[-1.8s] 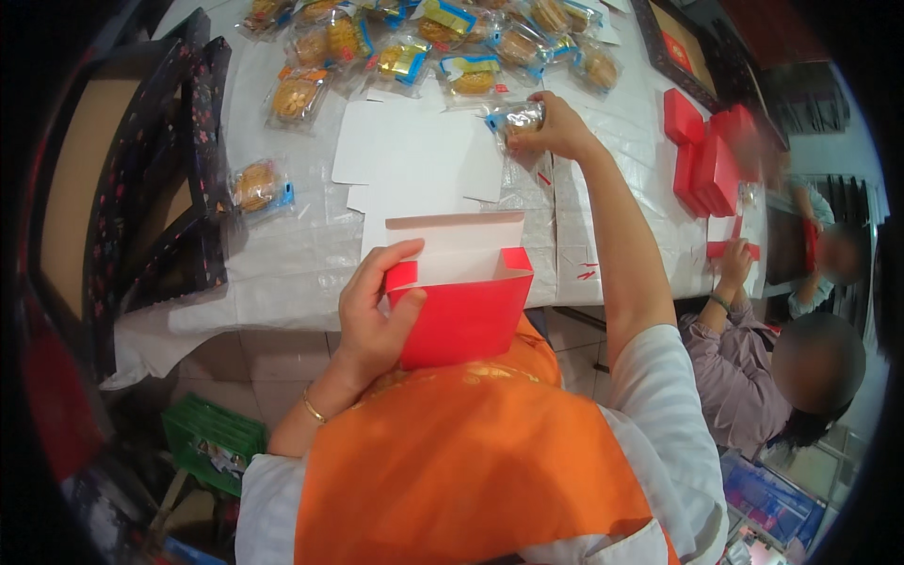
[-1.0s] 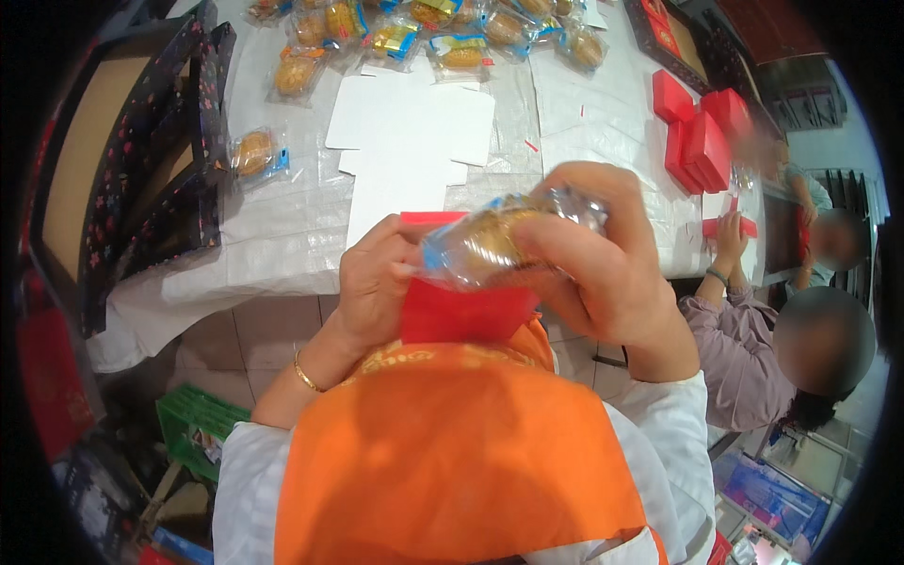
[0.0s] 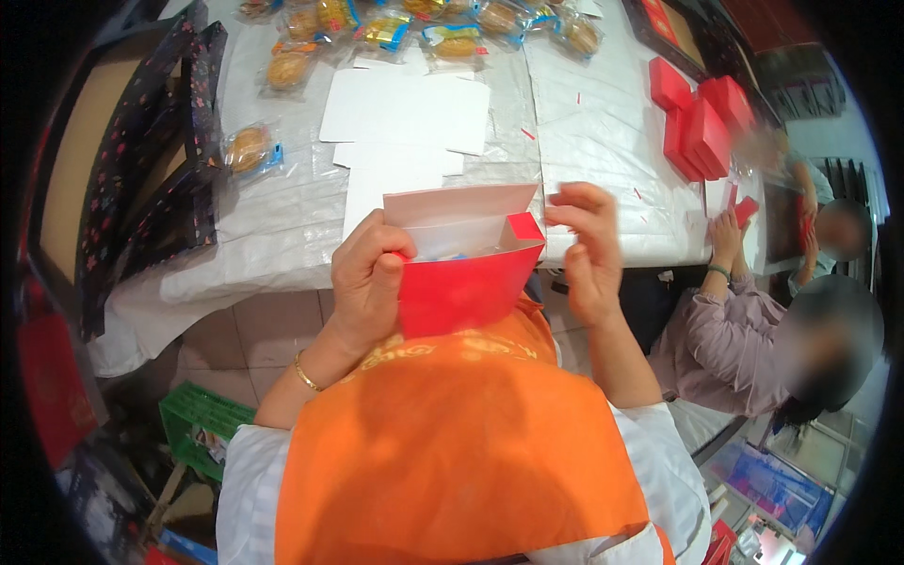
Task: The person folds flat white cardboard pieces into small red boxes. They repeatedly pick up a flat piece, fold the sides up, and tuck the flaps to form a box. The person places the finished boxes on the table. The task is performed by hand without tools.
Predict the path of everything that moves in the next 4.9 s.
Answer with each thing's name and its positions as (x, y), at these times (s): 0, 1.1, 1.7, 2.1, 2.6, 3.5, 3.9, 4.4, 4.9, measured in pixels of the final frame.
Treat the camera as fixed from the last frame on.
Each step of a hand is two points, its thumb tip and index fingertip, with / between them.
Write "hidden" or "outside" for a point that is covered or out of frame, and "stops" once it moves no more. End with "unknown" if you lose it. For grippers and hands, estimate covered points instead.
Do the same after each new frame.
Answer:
small red cardboard box: (463, 271) (466, 271) (466, 274) (477, 266) (472, 260) (463, 274) (463, 272) (441, 235) (495, 177)
left hand: (398, 259)/(408, 257) (407, 226)/(410, 179) (404, 223)/(426, 212) (400, 230)/(432, 219) (413, 247)/(443, 225) (435, 269)/(412, 187) (437, 282)/(406, 199) (410, 234)/(375, 168) (446, 178)/(435, 146)
right hand: (570, 243)/(549, 216) (528, 236)/(524, 187) (532, 244)/(505, 229) (531, 245)/(503, 226) (524, 264)/(503, 234) (516, 257)/(521, 215) (487, 258)/(504, 200) (448, 270)/(478, 213) (501, 208)/(502, 188)

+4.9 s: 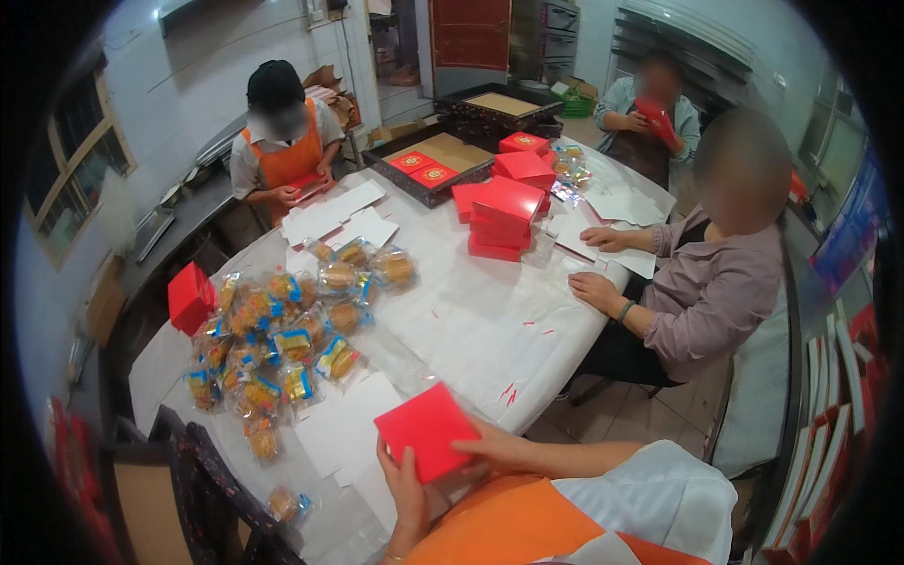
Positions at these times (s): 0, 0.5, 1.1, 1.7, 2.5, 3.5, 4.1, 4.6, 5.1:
small red cardboard box: (427, 431) (476, 307) (432, 238) (429, 233) (440, 230) stops
wrapped mooncake with blue trim: (287, 504) (287, 504) (287, 504) (287, 504) (287, 504) (283, 505) (292, 473) stops
flat white box blank with red underside: (353, 438) (353, 438) (353, 438) (353, 438) (353, 438) (371, 442) (372, 441) (419, 445) (418, 446)
left hand: (409, 448)/(388, 431) (423, 461)/(416, 449) (434, 467)/(432, 460) (436, 470)/(433, 462) (422, 448)/(419, 442) (335, 497)/(296, 489) (374, 494)/(361, 472) (418, 475)/(416, 461) (414, 473)/(410, 464)
right hand: (454, 435)/(450, 417) (492, 317)/(489, 309) (438, 241)/(437, 243) (431, 234)/(439, 234) (584, 501)/(589, 514) (460, 487)/(427, 478) (454, 493)/(426, 485) (476, 441)/(450, 439) (454, 430)/(440, 431)

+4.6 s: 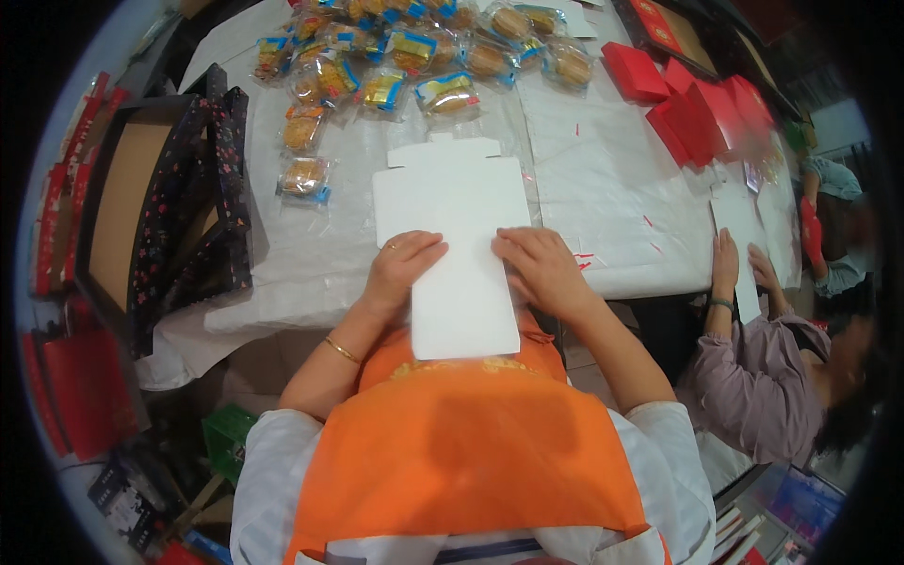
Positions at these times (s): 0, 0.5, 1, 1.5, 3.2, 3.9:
flat white box blank with red underside: (456, 233) (453, 233) (448, 196) (451, 229) (446, 211) (442, 203)
left hand: (429, 262)/(440, 246) (426, 256)/(432, 244) (429, 230)/(416, 215) (416, 263)/(423, 248) (402, 285)/(419, 268) (414, 310)/(429, 293)
right hand: (512, 275)/(493, 253) (500, 247)/(487, 236) (483, 221)/(495, 217) (483, 285)/(465, 263) (490, 282)/(478, 275) (475, 309)/(467, 303)

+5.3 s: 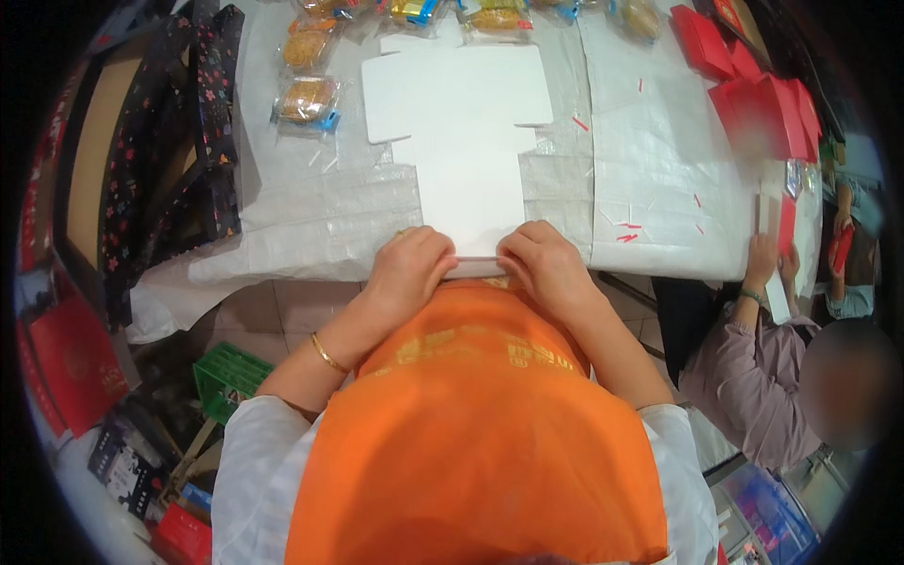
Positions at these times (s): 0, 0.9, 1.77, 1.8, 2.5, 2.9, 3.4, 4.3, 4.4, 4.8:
flat white box blank with red underside: (463, 134) (476, 139) (502, 173) (503, 171) (516, 174) (520, 176) (514, 179) (510, 185) (509, 185) (509, 178)
left hand: (452, 261)/(447, 255) (427, 242)/(442, 195) (421, 191)/(452, 172) (424, 190)/(456, 171) (487, 241)/(499, 220) (461, 240)/(481, 221) (435, 244)/(455, 222) (448, 260)/(469, 234) (450, 260)/(471, 235) (450, 249)/(459, 219)
right hand: (506, 258)/(507, 253) (542, 278)/(539, 267) (606, 276)/(600, 271) (607, 274)/(601, 269) (539, 261)/(539, 224) (524, 244)/(516, 227) (530, 249)/(517, 228) (529, 269)/(508, 241) (526, 270)/(507, 243) (522, 256)/(514, 220)

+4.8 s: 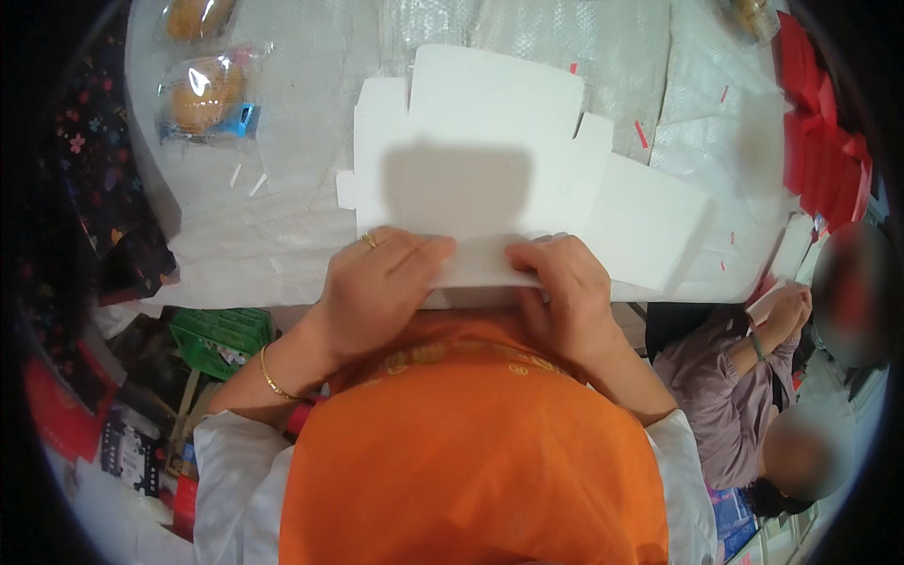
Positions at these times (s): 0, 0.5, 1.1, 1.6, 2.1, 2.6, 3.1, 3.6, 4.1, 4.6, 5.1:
flat white box blank with red underside: (520, 184) (518, 170) (527, 195) (526, 183) (526, 174) (541, 177) (541, 179) (535, 180) (526, 172) (534, 193) (552, 200)
left hand: (432, 278)/(445, 248) (442, 243)/(433, 204) (422, 296)/(449, 287) (431, 273)/(425, 267) (442, 268)/(418, 258) (482, 256)/(476, 252) (485, 267)/(475, 253) (480, 273)/(467, 261) (484, 281)/(474, 267) (425, 282)/(435, 264) (423, 262)/(430, 252)
right hand: (521, 285)/(519, 251) (508, 247)/(527, 222) (511, 300)/(503, 292) (500, 274)/(509, 267) (496, 263)/(513, 256) (541, 263)/(547, 243) (546, 265)/(554, 250) (551, 266)/(554, 255) (555, 221)/(567, 206) (574, 254)/(576, 251) (533, 297)/(541, 282)

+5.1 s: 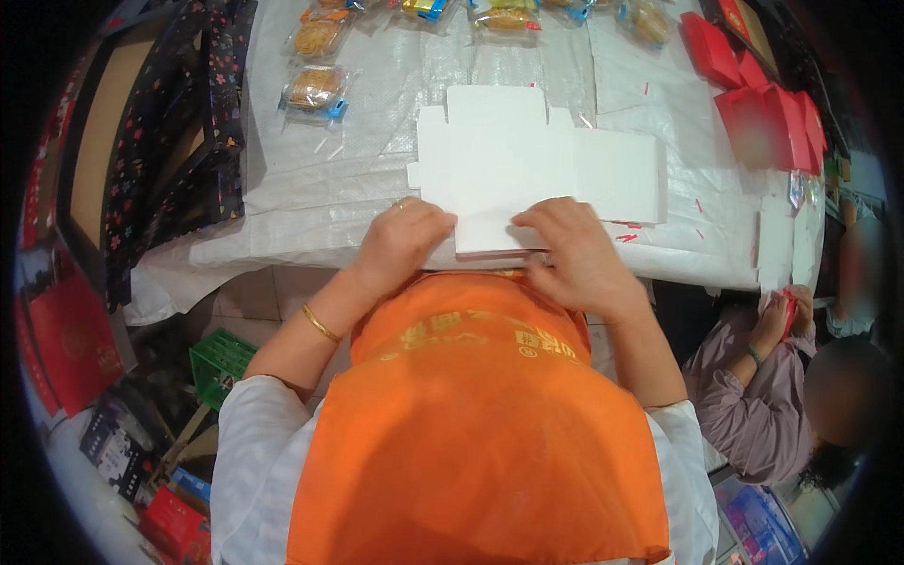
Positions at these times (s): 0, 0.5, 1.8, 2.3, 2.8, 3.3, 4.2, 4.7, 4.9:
flat white box blank with red underside: (531, 169) (532, 165) (532, 164) (532, 156) (531, 149) (533, 167) (551, 172) (438, 204) (449, 162)
left hand: (443, 234)/(449, 219) (438, 234)/(447, 211) (479, 258)/(501, 250) (487, 235)/(470, 218) (467, 223)/(457, 206) (458, 245)/(456, 244) (426, 194)/(468, 170) (424, 262)/(439, 251) (470, 229)/(481, 219)
right hand: (530, 250)/(533, 230) (483, 260)/(486, 250) (524, 273)/(519, 253) (521, 244)/(545, 233) (524, 240)/(544, 225) (505, 268)/(512, 262) (523, 283)/(524, 267) (552, 273)/(550, 267) (570, 212)/(563, 198)

